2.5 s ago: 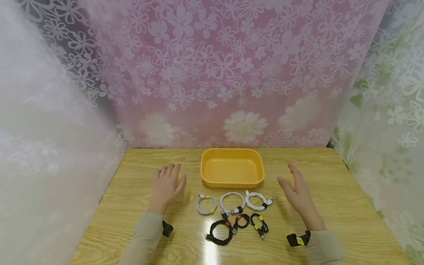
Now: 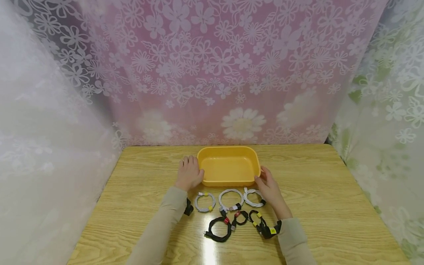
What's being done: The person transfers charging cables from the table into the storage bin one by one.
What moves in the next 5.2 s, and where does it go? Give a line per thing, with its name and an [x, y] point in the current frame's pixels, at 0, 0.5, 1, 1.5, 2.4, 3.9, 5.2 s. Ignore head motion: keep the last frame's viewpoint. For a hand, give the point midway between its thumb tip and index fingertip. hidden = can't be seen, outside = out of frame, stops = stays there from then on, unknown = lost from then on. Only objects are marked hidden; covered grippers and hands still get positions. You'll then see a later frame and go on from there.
right hand: [262, 170] [265, 170] [260, 174] [248, 186] [229, 212] [227, 219] [228, 213]

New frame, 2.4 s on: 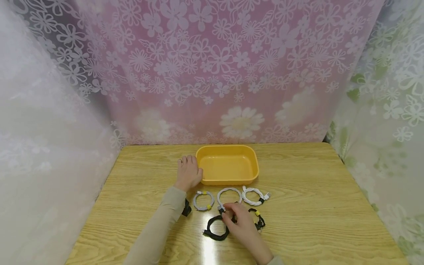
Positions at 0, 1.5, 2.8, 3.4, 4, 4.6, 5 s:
large black coiled cable with red tie: [217, 227] [216, 228] [218, 223] [219, 218] [221, 207] [220, 195] [220, 186]
right hand: [227, 210] [226, 218] [227, 212] [229, 206] [229, 196] [230, 185] [230, 177]

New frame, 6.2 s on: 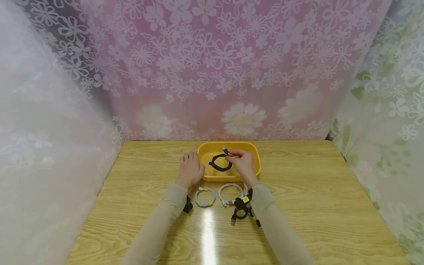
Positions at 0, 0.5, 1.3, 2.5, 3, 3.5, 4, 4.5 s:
large black coiled cable with red tie: [221, 162] [217, 160] [214, 160] stops

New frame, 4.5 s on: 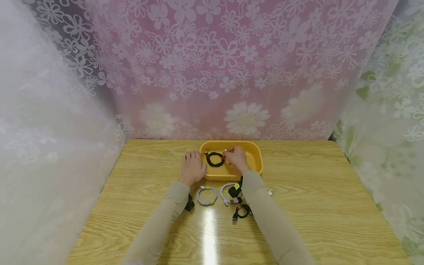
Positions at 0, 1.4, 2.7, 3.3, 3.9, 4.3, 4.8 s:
right hand: [229, 152] [225, 163] [218, 187] [217, 189] stops

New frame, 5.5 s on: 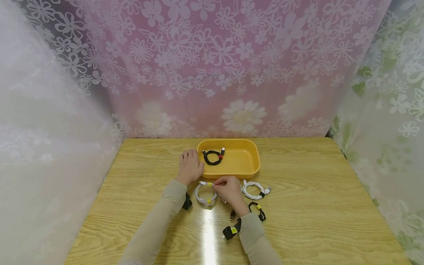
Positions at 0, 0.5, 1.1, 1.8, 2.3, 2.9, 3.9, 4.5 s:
light gray coiled cable with yellow ties: [206, 194] [209, 191] [211, 185] [213, 178] [215, 171] [217, 165] [214, 167] [213, 168]
right hand: [217, 185] [221, 184] [224, 179] [225, 172] [226, 165] [228, 160] [226, 163] [224, 164]

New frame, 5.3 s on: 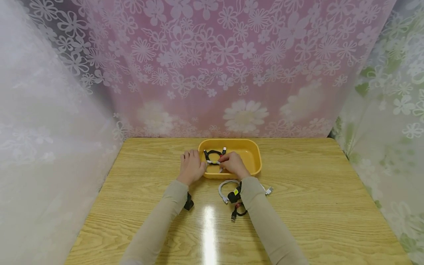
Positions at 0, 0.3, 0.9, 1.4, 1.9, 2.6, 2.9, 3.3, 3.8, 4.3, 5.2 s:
right hand: [223, 163] [223, 163] [223, 165] [224, 162] [226, 156] [233, 158] [240, 160] [251, 165] [264, 174] [266, 180] [264, 185]

